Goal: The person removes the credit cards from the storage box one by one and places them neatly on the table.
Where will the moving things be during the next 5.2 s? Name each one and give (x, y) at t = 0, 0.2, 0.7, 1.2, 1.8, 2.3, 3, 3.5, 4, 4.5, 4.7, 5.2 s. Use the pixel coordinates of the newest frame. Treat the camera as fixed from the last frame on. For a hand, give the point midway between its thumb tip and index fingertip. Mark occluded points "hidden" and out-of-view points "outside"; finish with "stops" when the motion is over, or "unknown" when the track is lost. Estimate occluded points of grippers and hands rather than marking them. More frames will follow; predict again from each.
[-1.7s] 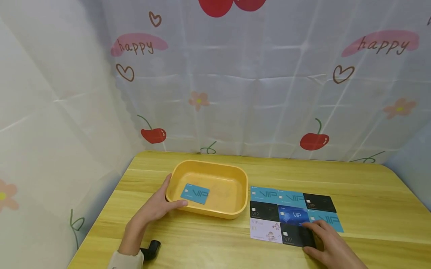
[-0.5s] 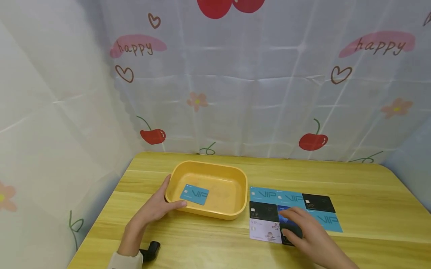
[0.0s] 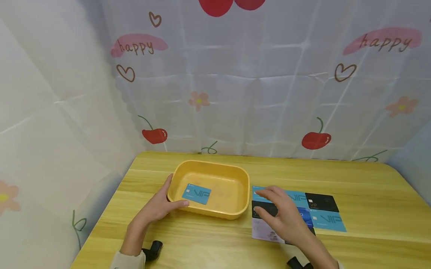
right hand: (256, 201) (249, 199) (237, 195) (218, 191) (205, 191) (200, 194) (199, 195) (200, 196) (200, 200) (200, 201) (201, 198) (201, 196)

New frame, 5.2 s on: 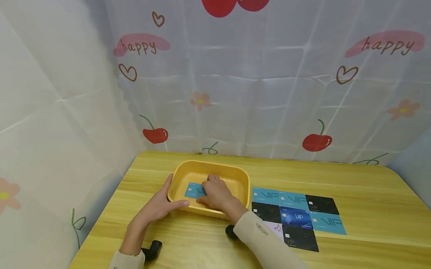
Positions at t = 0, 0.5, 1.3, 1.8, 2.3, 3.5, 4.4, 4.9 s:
teal VIP card: (199, 191) (200, 193) (197, 193) (209, 193) (221, 198) (272, 225) (319, 245) (329, 249)
right hand: (202, 196) (202, 195) (200, 193) (211, 194) (223, 200) (270, 227) (320, 244) (328, 248)

